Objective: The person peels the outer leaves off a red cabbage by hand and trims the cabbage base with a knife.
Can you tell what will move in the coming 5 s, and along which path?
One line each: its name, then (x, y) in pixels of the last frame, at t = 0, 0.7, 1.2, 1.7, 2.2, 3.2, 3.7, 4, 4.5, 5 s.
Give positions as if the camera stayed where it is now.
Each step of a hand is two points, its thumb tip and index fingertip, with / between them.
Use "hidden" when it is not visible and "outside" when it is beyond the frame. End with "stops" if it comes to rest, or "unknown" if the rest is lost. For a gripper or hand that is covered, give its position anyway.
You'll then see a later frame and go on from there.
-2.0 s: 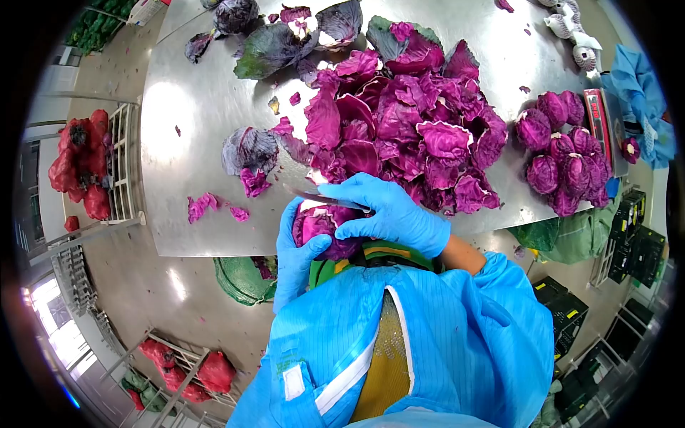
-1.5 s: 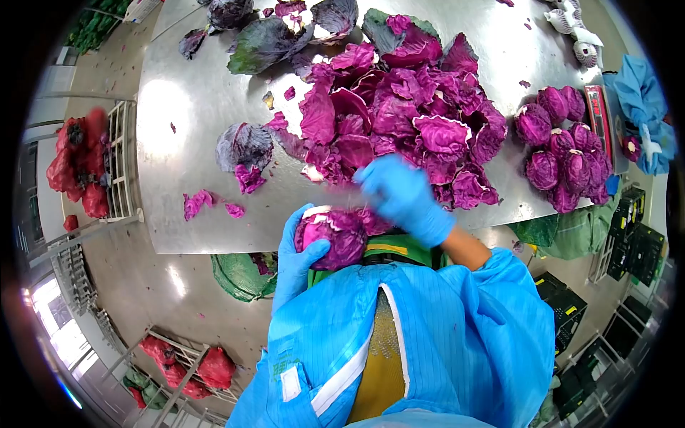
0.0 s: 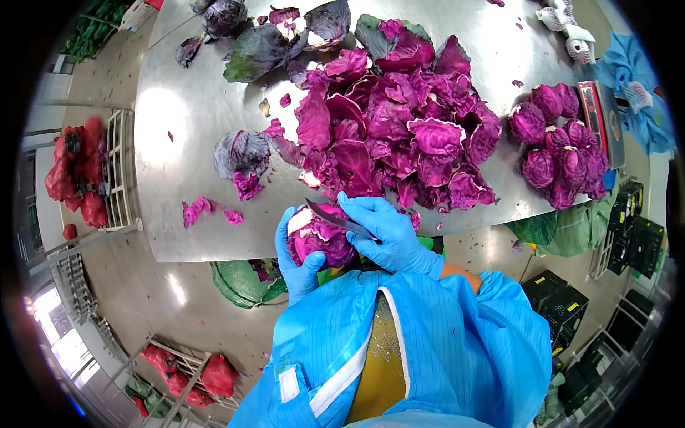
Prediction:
bright purple cabbage head: (321, 236) (301, 214) (318, 212) (313, 224) (326, 229) (327, 229) (327, 233) (328, 236) (320, 226) (328, 228)
curved knife with wooden handle: (348, 224) (377, 170) (335, 183) (408, 145) (395, 163) (372, 194) (353, 212) (340, 223) (344, 224) (347, 225)
left hand: (322, 257)/(290, 212) (324, 229)/(263, 196) (334, 241)/(299, 179) (336, 244)/(283, 205) (355, 253)/(302, 214) (354, 245)/(297, 213) (347, 261)/(314, 194) (348, 262)/(321, 197) (339, 241)/(298, 195) (342, 235)/(301, 201)
right hand: (349, 240)/(345, 199) (361, 196)/(365, 196) (329, 221)/(330, 161) (377, 172)/(384, 140) (334, 229)/(340, 204) (378, 212)/(380, 198) (342, 245)/(331, 205) (348, 249)/(332, 215) (347, 236)/(346, 217) (362, 234)/(354, 208)

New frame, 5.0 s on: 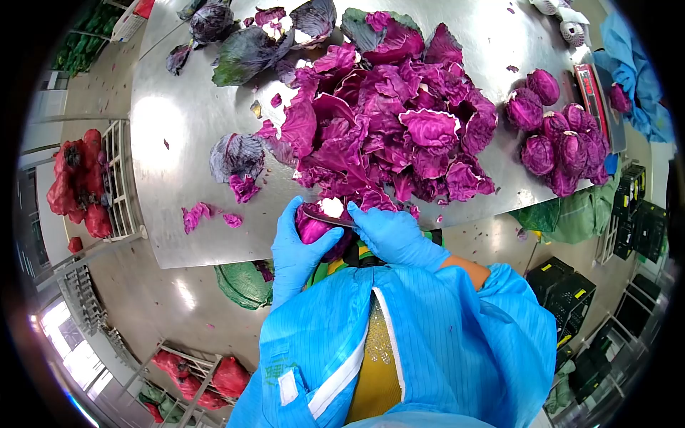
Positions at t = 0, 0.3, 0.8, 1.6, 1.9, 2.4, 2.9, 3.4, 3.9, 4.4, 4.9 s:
bright purple cabbage head: (324, 227) (328, 224) (315, 240) (323, 195) (328, 195) (327, 192) (294, 196) (310, 192) (565, 32) (550, 45) (556, 51)
curved knife with wooden handle: (345, 223) (350, 217) (362, 181) (392, 138) stops
left hand: (338, 233)/(297, 201) (343, 231)/(299, 201) (324, 257)/(288, 207) (318, 234)/(272, 189) (315, 222)/(280, 184) (304, 216)/(280, 186) (282, 224)/(304, 174) (232, 205)/(311, 175) (392, 129)/(392, 117) (293, 145)/(275, 133) (222, 12)/(201, 8)
right hand: (359, 231)/(350, 205) (369, 218)/(361, 198) (381, 179)/(381, 170) (338, 234)/(336, 149) (323, 248)/(351, 140) (321, 248)/(344, 150) (339, 250)/(390, 116) (316, 244)/(297, 135) (587, 35)/(567, 26) (564, 46)/(561, 46) (548, 33)/(537, 21)

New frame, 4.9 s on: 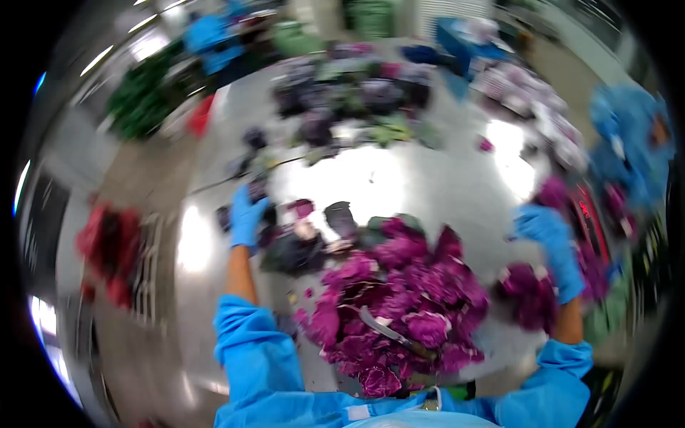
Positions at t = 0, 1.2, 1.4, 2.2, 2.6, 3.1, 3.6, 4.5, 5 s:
curved knife with wooden handle: (396, 337) (391, 335) (394, 357) (345, 359) (327, 358) (344, 370) (319, 367) (308, 358) (315, 369)
dark purple cabbage head: (257, 212) (325, 379) (320, 380) (321, 371) (316, 370) (313, 388) (313, 383) (303, 371) (302, 364)
left hand: (265, 199)/(247, 186) (337, 402)/(313, 370) (333, 398)/(301, 370) (332, 386)/(292, 358) (332, 382)/(289, 362) (325, 409)/(286, 377) (323, 401)/(286, 369) (318, 388)/(277, 358) (312, 379)/(276, 349)
right hand: (528, 228)/(519, 215) (401, 347)/(410, 329) (393, 361)/(394, 344) (350, 373)/(350, 368) (339, 363)/(342, 359) (357, 380)/(357, 373) (326, 381)/(324, 364) (314, 373)/(312, 353) (334, 375)/(330, 363)

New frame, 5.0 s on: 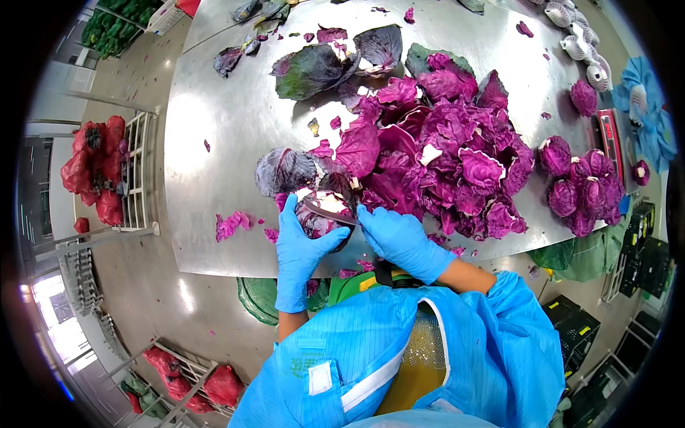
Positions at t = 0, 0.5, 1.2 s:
curved knife with wooden handle: (345, 219) (350, 189) (327, 215)
dark purple cabbage head: (324, 218) (327, 219) (307, 244)
left hand: (343, 232)/(292, 197) (349, 243)/(297, 200) (324, 274)/(277, 221)
right hand: (370, 228)/(366, 210) (360, 197)/(362, 191) (334, 235)/(337, 202)

